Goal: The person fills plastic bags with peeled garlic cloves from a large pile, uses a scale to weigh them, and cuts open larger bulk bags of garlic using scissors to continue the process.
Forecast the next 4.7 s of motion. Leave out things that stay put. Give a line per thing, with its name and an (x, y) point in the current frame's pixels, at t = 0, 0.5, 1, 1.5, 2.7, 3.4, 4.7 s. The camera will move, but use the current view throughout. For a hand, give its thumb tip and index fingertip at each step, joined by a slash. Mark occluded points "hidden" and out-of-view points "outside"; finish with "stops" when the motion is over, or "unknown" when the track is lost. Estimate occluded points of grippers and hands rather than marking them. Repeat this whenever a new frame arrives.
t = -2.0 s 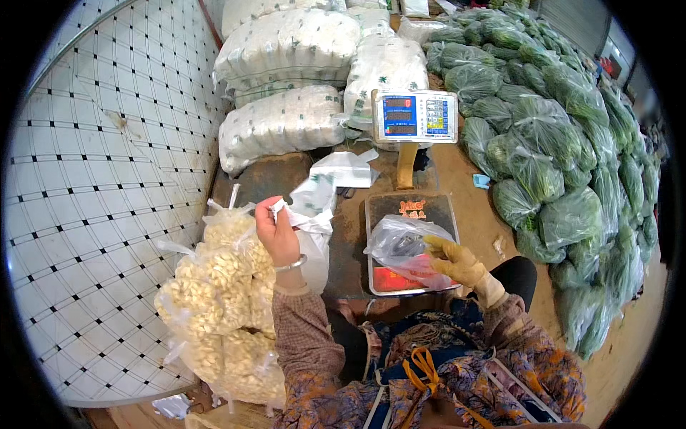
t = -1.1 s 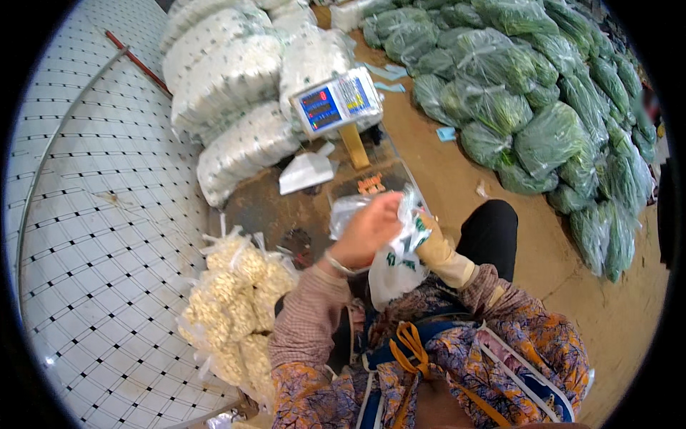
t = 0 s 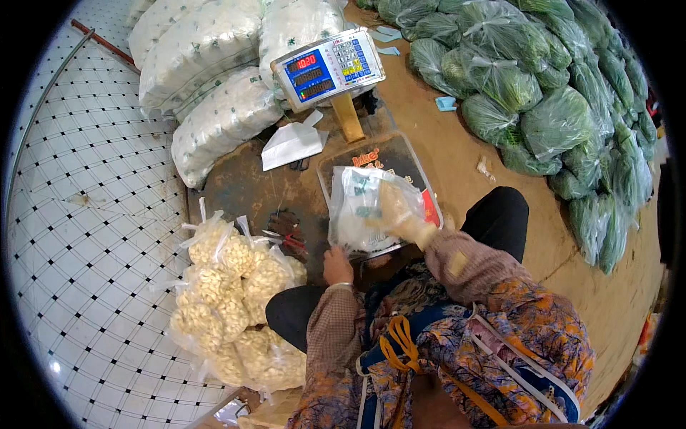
white garlic pouch with green print: (364, 209) (375, 212) (368, 214) (376, 204) (377, 187) (213, 182) outside
left hand: (345, 256)/(339, 251) (351, 256)/(339, 246) (331, 243)/(326, 237) (318, 208)/(316, 206) (353, 212)/(309, 178) (236, 223)/(241, 224) (305, 405)/(300, 406)
right hand: (370, 213)/(372, 186) (417, 233)/(420, 221) (419, 193)/(419, 192) (408, 167)/(407, 133) (419, 147)/(420, 136) (460, 143)/(464, 111) (399, 174)/(391, 148)

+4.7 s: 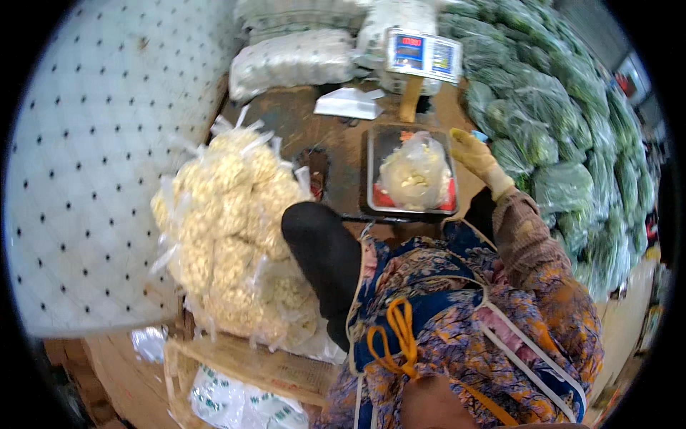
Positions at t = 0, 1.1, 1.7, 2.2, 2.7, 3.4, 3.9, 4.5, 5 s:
clear plastic bag with handles: (415, 174) (424, 167) (432, 163) (412, 159) stops
flat stack of empty plastic bags: (348, 103) (348, 103) (348, 103) (348, 103) (348, 111) (374, 106) stops
large bulk sack of white garlic pouches: (292, 61) (292, 61) (292, 61) (292, 61) (292, 61) (292, 61) (301, 74) (301, 82) (292, 95)
left hand: (245, 354)/(238, 355) (390, 152)/(384, 116) (394, 149)/(391, 147) (350, 128)/(346, 126) (369, 132)/(364, 126) (379, 138)/(376, 132) (373, 145)/(368, 136) (348, 114)/(344, 109) (283, 114)/(282, 114)
right hand: (453, 152)/(452, 134) (467, 158)/(468, 149) (489, 161)/(488, 156) (414, 114)/(404, 103) (364, 124)/(362, 116) (362, 90)/(360, 85) (368, 88)/(367, 87) (335, 147)/(336, 145) (325, 179)/(330, 179)

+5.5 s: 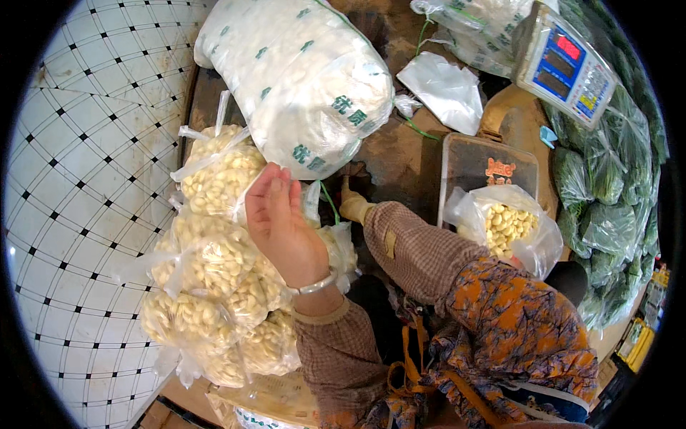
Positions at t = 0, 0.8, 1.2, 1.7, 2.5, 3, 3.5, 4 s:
large bulk sack of white garlic pouches: (298, 80) (298, 80) (298, 80) (298, 80) (298, 80) (290, 69) (298, 69) (289, 71)
red-handled scissors: (345, 190) (423, 208) (495, 165) (453, 140) (379, 99) (315, 45) (309, 7) (307, 56)
left hand: (271, 184)/(268, 173) (311, 153)/(310, 151) (389, 138)/(383, 136) (418, 130)/(416, 127) (362, 127)/(339, 99) (328, 122)/(323, 106) (290, 79)/(297, 65) (292, 101)/(292, 99)
right hand: (343, 208)/(347, 184) (414, 212)/(402, 215) (501, 158)/(473, 171) (453, 150)/(438, 149) (361, 86)/(363, 116) (300, 24)/(297, 55) (286, 15)/(313, 25) (287, 73)/(314, 69)

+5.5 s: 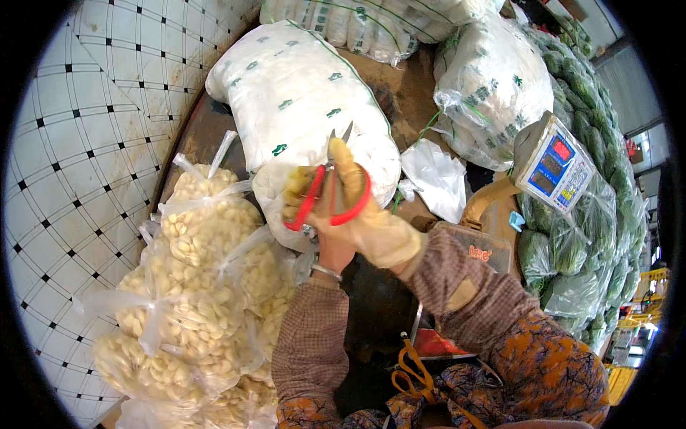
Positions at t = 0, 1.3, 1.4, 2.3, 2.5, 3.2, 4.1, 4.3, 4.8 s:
large bulk sack of white garlic pouches: (305, 123) (310, 128) (310, 128) (300, 134) (301, 134) (318, 142) (295, 115) stops
red-handled scissors: (330, 182) (420, 113) (422, 119) (389, 160) (389, 183) (431, 212) (433, 179) stops
white garlic pouch with green print: hidden (339, 196) (339, 196) (339, 196) (339, 196) (339, 196) (339, 196) (348, 192) (360, 207)
left hand: (362, 208)/(348, 182) (366, 207)/(352, 182) (368, 201)/(353, 177) (358, 242)/(353, 244) (359, 249)/(353, 248) (344, 282)/(341, 281) (287, 264)/(277, 262) (300, 272)/(289, 261) (247, 323)/(228, 307)
right hand: (345, 141)/(312, 178) (438, 85)/(412, 95) (446, 85)/(419, 96) (395, 178)/(388, 155) (393, 198)/(393, 186) (415, 242)/(409, 233) (381, 136)/(376, 133) (279, 236)/(272, 212) (353, 262)/(356, 254)

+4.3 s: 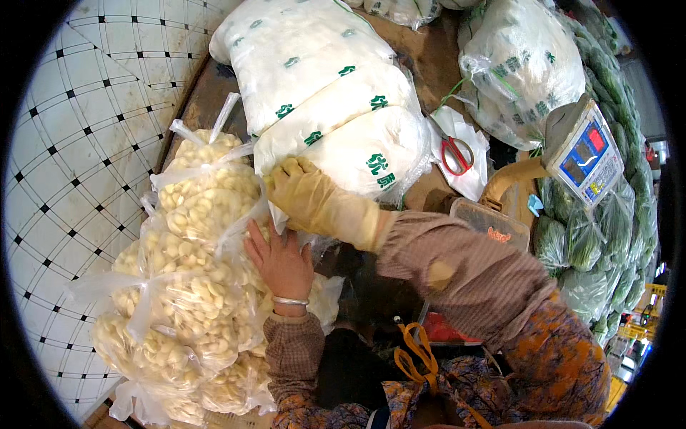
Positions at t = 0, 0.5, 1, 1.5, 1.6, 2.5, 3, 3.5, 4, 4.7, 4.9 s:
white garlic pouch with green print: (359, 161) (371, 177) (363, 180) (343, 209) (374, 242) (367, 269) (364, 276) (365, 263) (365, 282) stops
left hand: (304, 245)/(293, 234) (243, 303)/(224, 286) (414, 163)/(407, 137) (321, 255)/(324, 248) (346, 272)/(348, 267) (381, 322)/(375, 318) (361, 319)/(357, 315) (396, 320)/(393, 316) (362, 344)/(357, 334) (370, 315)/(367, 315) (368, 315)/(368, 314)
right hand: (282, 207)/(274, 182) (361, 237)/(364, 229) (381, 323)/(374, 294) (484, 337)/(472, 327) (484, 296)/(478, 272) (432, 264)/(429, 260) (428, 313)/(422, 303) (414, 307)/(414, 301) (405, 315)/(408, 304) (377, 311)/(381, 301) (376, 312)/(375, 302)

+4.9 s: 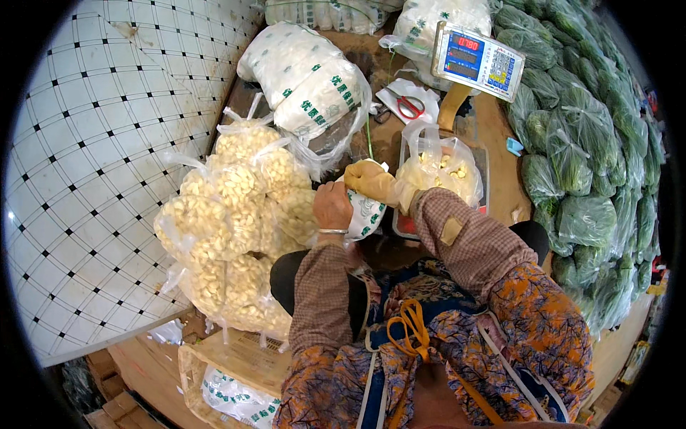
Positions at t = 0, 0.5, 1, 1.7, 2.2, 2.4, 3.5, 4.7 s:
white garlic pouch with green print: (363, 206) (363, 206) (361, 205) (371, 181) (371, 181) (371, 181) (353, 199) (347, 201)
small scrap of white printed plastic: hidden hidden hidden (301, 200) (186, 332) (177, 418) hidden hidden
left hand: (343, 188)/(343, 189) (343, 193)/(341, 192) (350, 192)/(350, 192) (311, 217)/(305, 205) (193, 337)/(186, 333) (191, 409)/(179, 410) (305, 194)/(297, 195) (311, 200)/(303, 204)
right hand: (347, 185)/(349, 184) (349, 189)/(352, 185) (359, 184)/(350, 181) (317, 216)/(306, 175) (296, 240)/(288, 233) (325, 221)/(313, 214) (364, 196)/(364, 190) (338, 196)/(337, 183)

